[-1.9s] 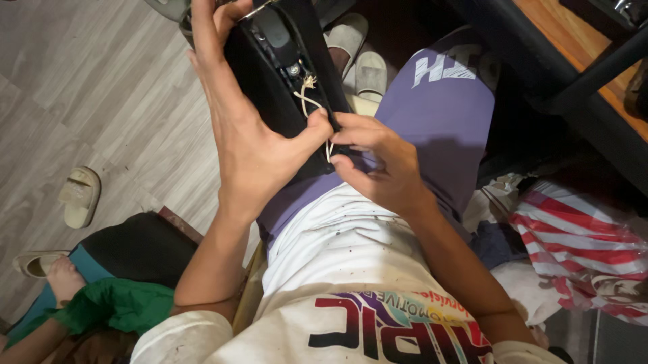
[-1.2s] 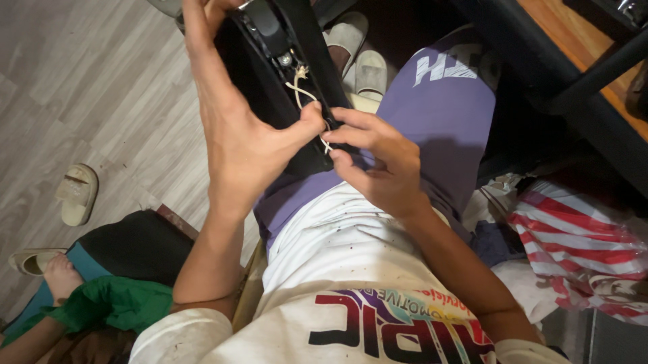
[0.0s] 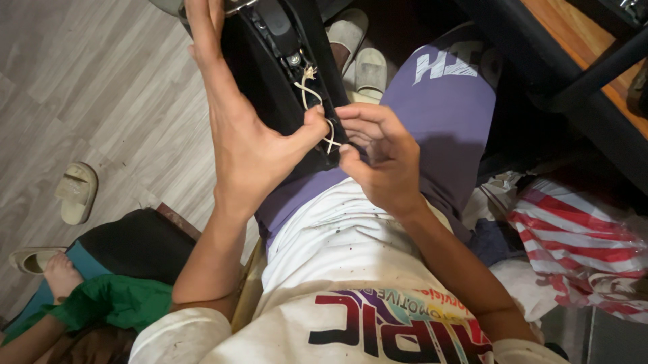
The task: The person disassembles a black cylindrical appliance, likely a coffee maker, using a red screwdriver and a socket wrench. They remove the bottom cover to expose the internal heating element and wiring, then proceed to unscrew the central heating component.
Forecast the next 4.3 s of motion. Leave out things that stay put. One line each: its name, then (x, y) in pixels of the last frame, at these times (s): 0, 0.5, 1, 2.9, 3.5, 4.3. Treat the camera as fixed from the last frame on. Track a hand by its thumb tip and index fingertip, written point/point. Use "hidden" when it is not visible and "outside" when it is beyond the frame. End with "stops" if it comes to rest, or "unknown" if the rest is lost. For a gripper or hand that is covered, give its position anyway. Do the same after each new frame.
black electric kettle with exposed white handle wires: (278, 79) (275, 78) (280, 75) outside hidden outside
left hand: (315, 113)/(201, 20) (308, 117)/(210, 37) (320, 124)/(216, 52) unknown
right hand: (342, 150)/(346, 109) (336, 149)/(348, 108) (340, 156)/(346, 105) (382, 152)/(389, 140) (380, 149)/(383, 144) (374, 159)/(375, 152)

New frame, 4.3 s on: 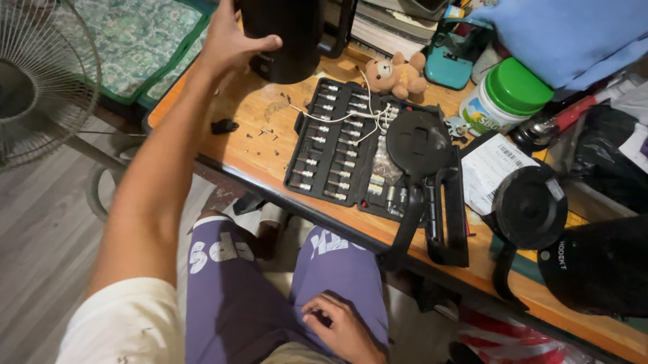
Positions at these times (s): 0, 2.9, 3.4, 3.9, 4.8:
black electric kettle with exposed white handle wires: (283, 30) (291, 53) (291, 53) (287, 9) (233, 205)
left hand: (276, 45)/outside (260, 247)/(264, 245) (245, 224)/(241, 214) (307, 39)/outside (211, 238)/(139, 161)

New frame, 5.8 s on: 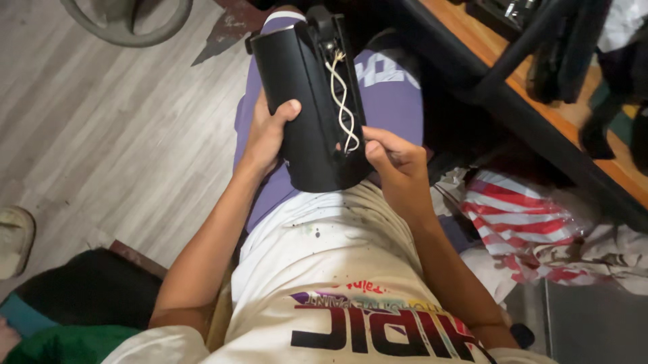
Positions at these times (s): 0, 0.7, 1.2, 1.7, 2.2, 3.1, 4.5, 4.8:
black electric kettle with exposed white handle wires: (309, 106) (306, 91) (306, 60) (325, 32) (333, 54) (343, 88) (303, 114) (306, 124)
left hand: (296, 102)/(290, 70) (277, 86)/(285, 72) (262, 35)/(297, 46) (251, 5)/(317, 1) (279, 43)/(305, 28) (312, 112)/(321, 115) (270, 132)/(301, 113) (293, 138)/(310, 126)
right hand: (367, 142)/(349, 129) (342, 170)/(359, 124) (365, 122)/(381, 77) (392, 99)/(416, 41) (434, 130)/(432, 30) (483, 80)/(452, 37) (328, 103)/(328, 81) (356, 128)/(342, 113)

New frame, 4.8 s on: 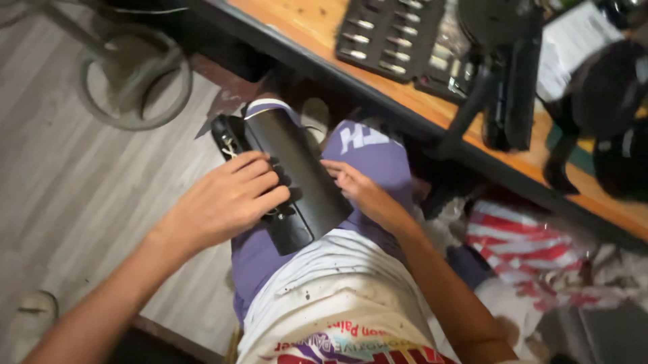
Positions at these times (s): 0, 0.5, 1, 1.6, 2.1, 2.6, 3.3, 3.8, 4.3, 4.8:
black electric kettle with exposed white handle wires: (292, 177) (302, 200) (282, 203) (284, 201) (292, 198) (286, 195) (334, 199) (318, 187) (319, 186) (315, 173)
left hand: (271, 205)/(284, 192) (314, 211)/(333, 172) (241, 186)/(238, 143) (249, 153)/(251, 138) (258, 144)/(259, 126) (257, 128)/(247, 125) (292, 119)/(288, 114) (312, 113)/(317, 110) (317, 117)/(321, 116) (302, 114)/(297, 96)
right hand: (337, 175)/(324, 161) (341, 184)/(328, 175) (328, 179)/(311, 175) (342, 195)/(331, 191) (444, 167)/(441, 163) (405, 187)/(406, 173) (457, 241)/(391, 190) (379, 196)/(349, 169) (372, 178)/(348, 160) (359, 158)/(337, 144)

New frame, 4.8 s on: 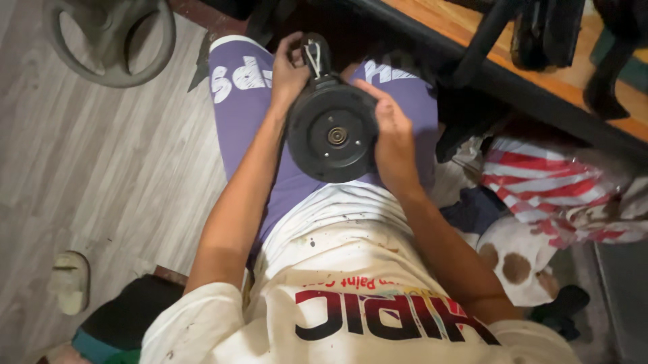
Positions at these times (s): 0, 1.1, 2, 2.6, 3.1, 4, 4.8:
black electric kettle with exposed white handle wires: (332, 121) (318, 110) (318, 103) (319, 102) (318, 105) (330, 124) (320, 126)
left hand: (312, 56)/(305, 36) (275, 104)/(282, 74) (277, 93)/(283, 64) (277, 95)/(284, 64) (277, 98)/(284, 67) (301, 97)/(310, 70) (248, 109)/(270, 71)
right hand: (386, 96)/(359, 83) (366, 76)/(340, 67) (367, 65)/(341, 62) (369, 65)/(345, 62) (367, 69)/(343, 63) (376, 98)/(353, 78) (374, 104)/(350, 85)

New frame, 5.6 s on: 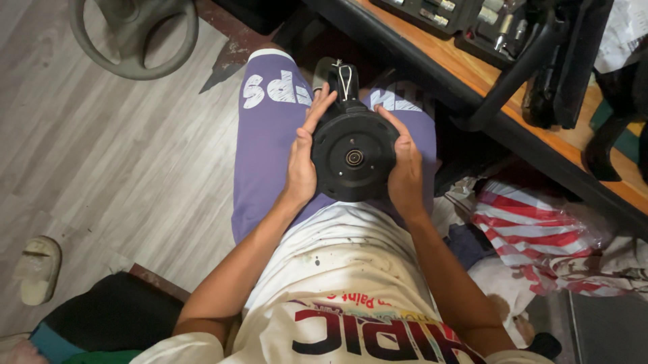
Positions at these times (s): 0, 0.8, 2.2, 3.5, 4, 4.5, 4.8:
black electric kettle with exposed white handle wires: (353, 150) (366, 154) (348, 130) (375, 181) (372, 177) (365, 139) (374, 129)
left hand: (298, 129)/(332, 94) (338, 139)/(337, 109) (322, 167)/(280, 96) (308, 237)/(311, 124) (320, 219)/(314, 125) (352, 185)/(328, 109) (370, 183)/(324, 102)
right hand: (407, 136)/(381, 110) (428, 158)/(400, 144) (393, 141)/(381, 115) (408, 161)/(390, 142) (408, 160)/(390, 141) (421, 173)/(407, 127) (438, 154)/(414, 113)

